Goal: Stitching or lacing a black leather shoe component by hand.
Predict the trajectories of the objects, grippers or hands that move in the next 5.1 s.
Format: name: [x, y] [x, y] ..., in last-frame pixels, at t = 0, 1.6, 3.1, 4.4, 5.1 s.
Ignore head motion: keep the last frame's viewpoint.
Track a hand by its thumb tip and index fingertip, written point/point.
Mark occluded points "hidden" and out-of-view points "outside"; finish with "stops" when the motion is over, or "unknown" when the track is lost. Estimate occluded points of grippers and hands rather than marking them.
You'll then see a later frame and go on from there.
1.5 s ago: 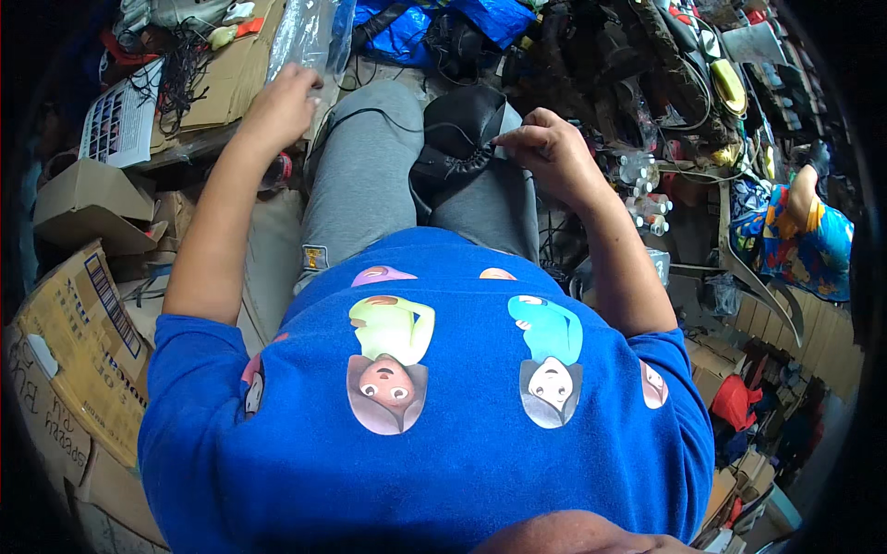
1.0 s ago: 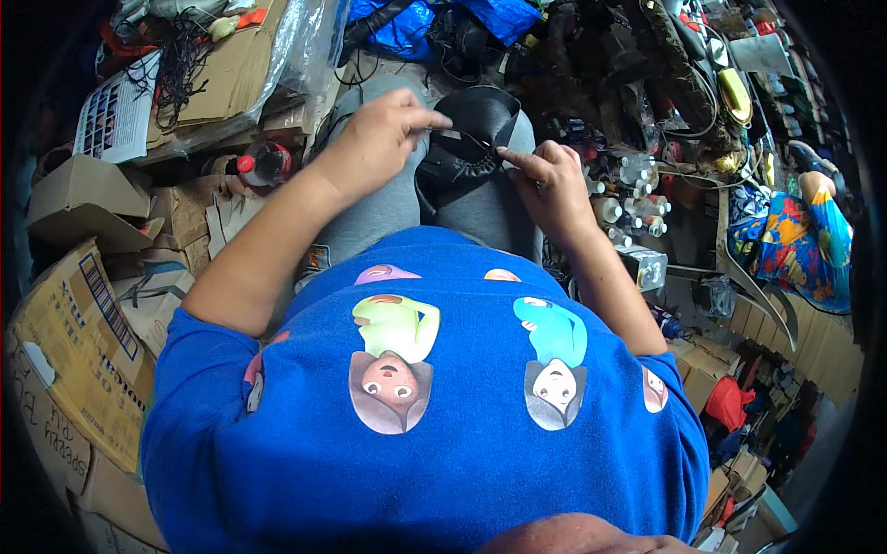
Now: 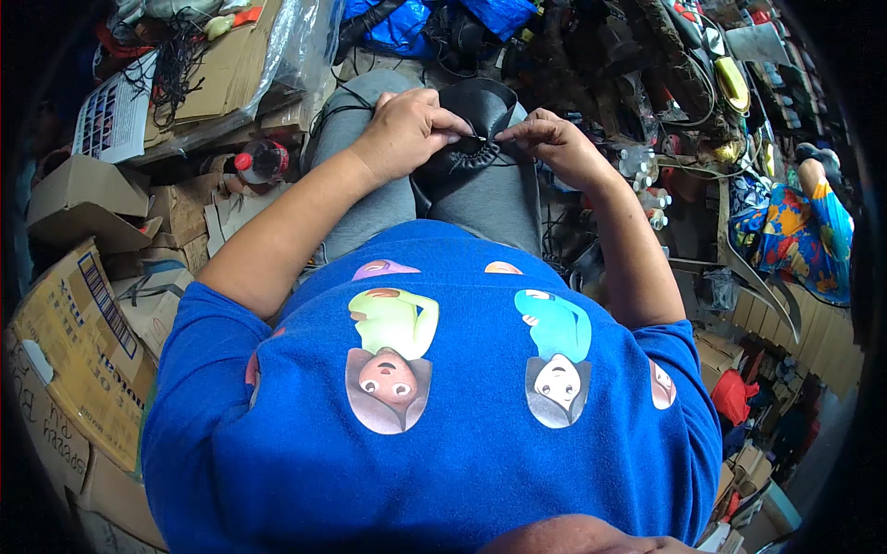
black stitching thread: [348, 107] [357, 106] [416, 124] [416, 122] [532, 155]
metal sewing needle: [477, 137] hidden hidden hidden [496, 137]
left hand: [450, 137]/[464, 131] [462, 138]/[461, 129] [398, 79]/[407, 79] [275, 105]/[271, 119] [484, 142]/[484, 114]
right hand: [530, 151]/[501, 138] [501, 141]/[504, 139] [579, 70]/[561, 73] [589, 155]/[593, 169] [519, 136]/[510, 127]

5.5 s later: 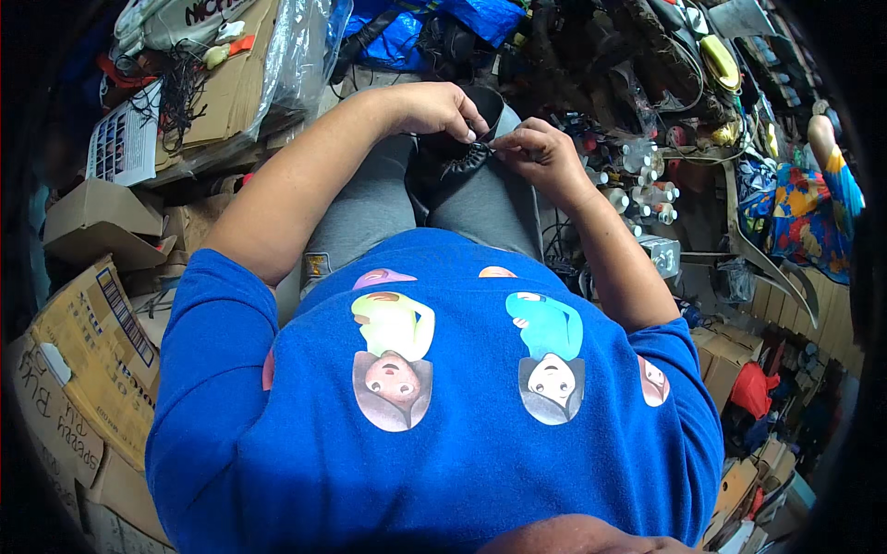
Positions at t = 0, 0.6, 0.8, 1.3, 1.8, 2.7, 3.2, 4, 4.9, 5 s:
black stitching thread: [486, 149] [446, 146] [505, 191] [502, 158] [493, 132] [497, 157] [497, 157] [505, 161] [521, 176] [523, 177]
left hand: [471, 145]/[485, 134] [466, 131]/[487, 111] [458, 131]/[484, 112] [442, 136]/[460, 101] [399, 41]/[406, 81] [445, 151]/[437, 130] [463, 158]/[467, 140] [483, 140]/[494, 126] [469, 139]/[492, 129] [472, 138]/[494, 129]
right hand: [505, 159]/[495, 145] [498, 145]/[489, 141] [506, 143]/[495, 137] [502, 134]/[494, 130] [565, 95]/[540, 100] [536, 131]/[530, 93] [493, 131]/[516, 120] [528, 170]/[519, 155] [516, 168]/[500, 153] [516, 165]/[499, 151]

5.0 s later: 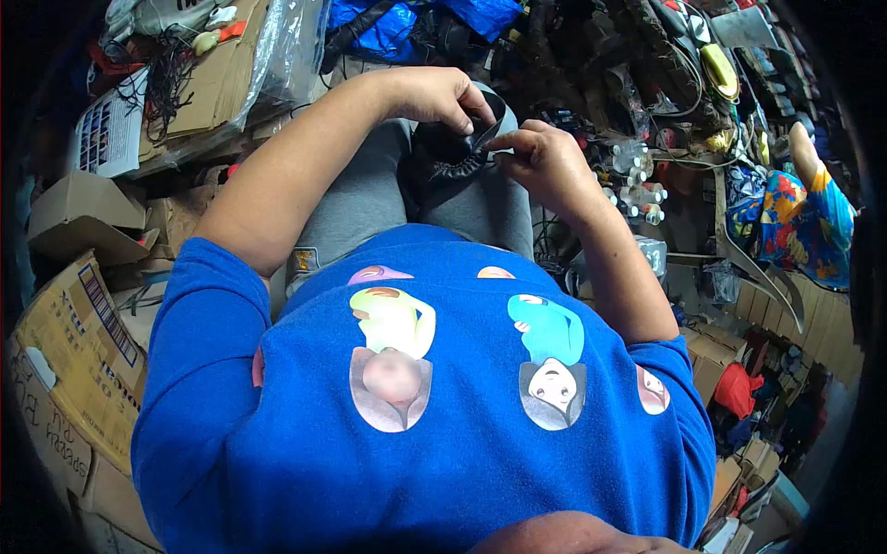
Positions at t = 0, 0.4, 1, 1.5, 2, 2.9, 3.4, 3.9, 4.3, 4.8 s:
black stitching thread: [519, 177] [524, 182] [524, 190] [320, 119] [321, 122] [324, 139] [325, 138] [327, 138] [329, 138] [331, 132]
metal sewing needle: hidden hidden hidden [447, 141] [461, 143] [464, 146] [462, 144] [468, 146] [487, 146] hidden
metal sewing needle: [484, 150] [489, 149] [472, 147] [474, 147] [481, 148] [482, 150] [482, 150] [480, 147] [456, 144] hidden
left hand: [464, 134]/[487, 125] [466, 145]/[494, 127] [445, 108]/[473, 92] [424, 151]/[432, 140] [430, 143]/[446, 135] [433, 142]/[451, 136] [433, 144]/[452, 137] [443, 147]/[460, 141] [445, 152]/[457, 138] [446, 141]/[443, 134]
right hand: [509, 163]/[492, 148] [505, 153]/[494, 147] [494, 162]/[488, 147] [501, 177]/[486, 152] [512, 157]/[488, 144] [523, 161]/[489, 147] [513, 155]/[489, 147] [509, 161]/[487, 147] [497, 160]/[484, 143] [489, 148]/[494, 145]

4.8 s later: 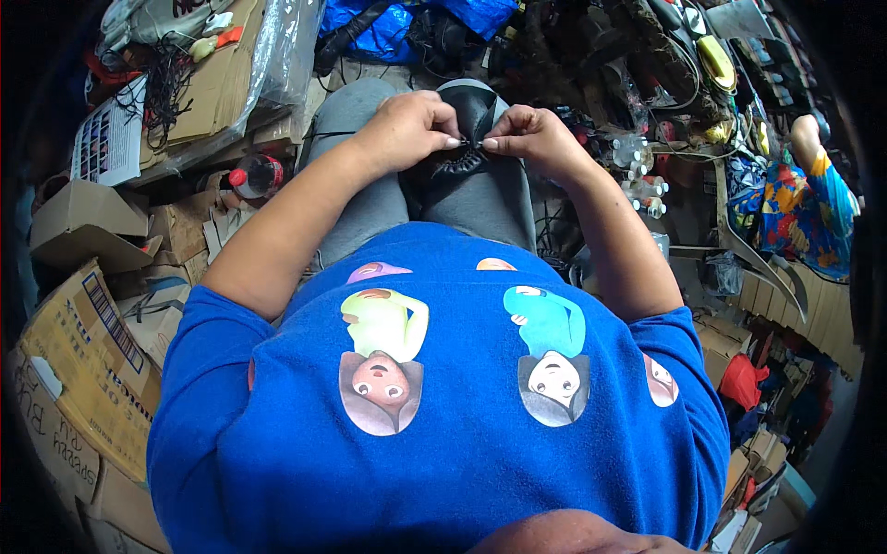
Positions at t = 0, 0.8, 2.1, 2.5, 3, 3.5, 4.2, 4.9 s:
black leather shoe upper: [464, 133] [464, 124] [450, 134] [450, 134] [450, 134] [450, 144] [457, 147] [445, 147]
black stitching thread: [333, 134] [497, 142] [407, 122] [357, 95] [378, 123] [521, 169] [525, 196] hidden
metal sewing needle: hidden hidden [680, 248] [651, 227] [590, 191] [484, 142] stops
right hand: [490, 147]/[495, 143] [522, 130]/[521, 123] [678, 227]/[682, 222] [504, 161]/[500, 149] [582, 149]/[574, 135] [510, 141]/[503, 133] [505, 163]/[490, 151] [498, 144]/[487, 141]

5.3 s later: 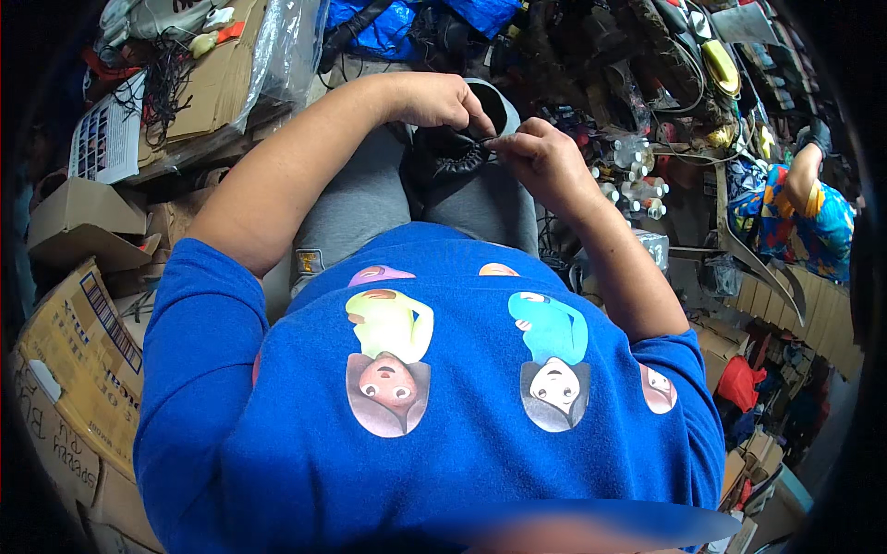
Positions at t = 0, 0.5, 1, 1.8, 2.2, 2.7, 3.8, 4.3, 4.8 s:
black stitching thread: hidden hidden hidden [342, 100] [498, 136] [388, 106] hidden [506, 170] [501, 168]
left hand: [458, 125]/[487, 135] [480, 141]/[481, 135] [473, 139]/[488, 136] [452, 134]/[453, 115] [372, 75]/[377, 74] [307, 84]/[317, 84] [484, 130]/[487, 101] [474, 128]/[474, 111] [458, 127]/[487, 120]
right hand: [509, 158]/[492, 148] [511, 158]/[494, 145] [504, 164]/[492, 150] [508, 143]/[505, 136] [577, 102]/[554, 106] [571, 161]/[555, 160] [483, 155]/[490, 160] [523, 164]/[508, 146] [518, 156]/[501, 141]

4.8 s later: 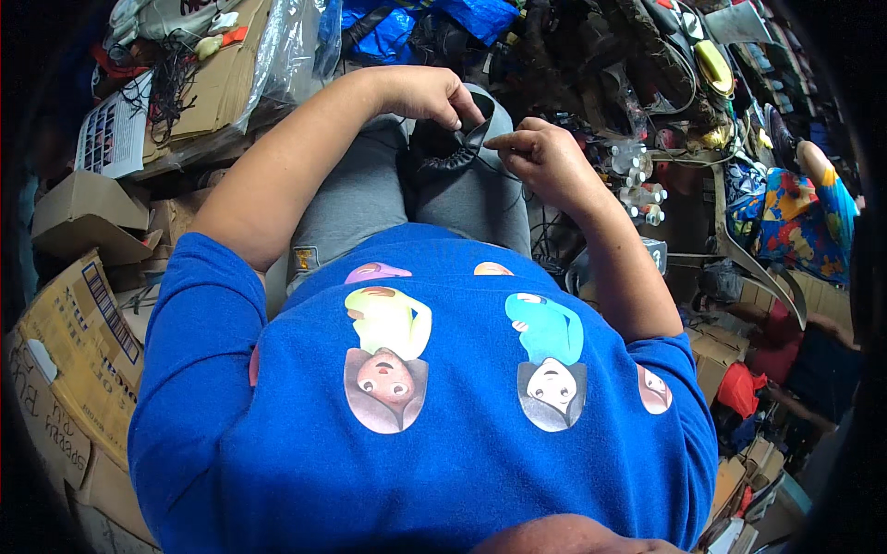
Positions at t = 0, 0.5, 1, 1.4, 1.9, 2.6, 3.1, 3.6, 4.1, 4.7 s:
black stitching thread: [493, 169] [502, 172] [499, 169] [521, 191] [358, 86] [330, 135] [331, 132] [331, 137] [335, 135] [335, 123]
metal sewing needle: [481, 145] [480, 139] [477, 139] [464, 141] [459, 139] [477, 142] [473, 140] [450, 137] stops
metal sewing needle: hidden hidden hidden hidden [421, 140] [457, 137] [461, 137] [479, 143] [485, 141] [492, 138]
left hand: [452, 130]/[481, 123] [464, 128]/[479, 121] [458, 140]/[485, 123] [430, 129]/[437, 106] [372, 139]/[402, 124] [426, 141]/[441, 134] [438, 142]/[451, 135] [434, 140]/[442, 128] [443, 146]/[445, 133] [433, 135]/[434, 128]
right hand: [511, 158]/[493, 143] [503, 155]/[485, 138] [499, 148]/[485, 141] [491, 153]/[480, 139] [487, 175]/[471, 149] [510, 155]/[483, 141] [501, 155]/[478, 140] [491, 151]/[480, 135] [481, 150]/[475, 136] [498, 159]/[501, 156]

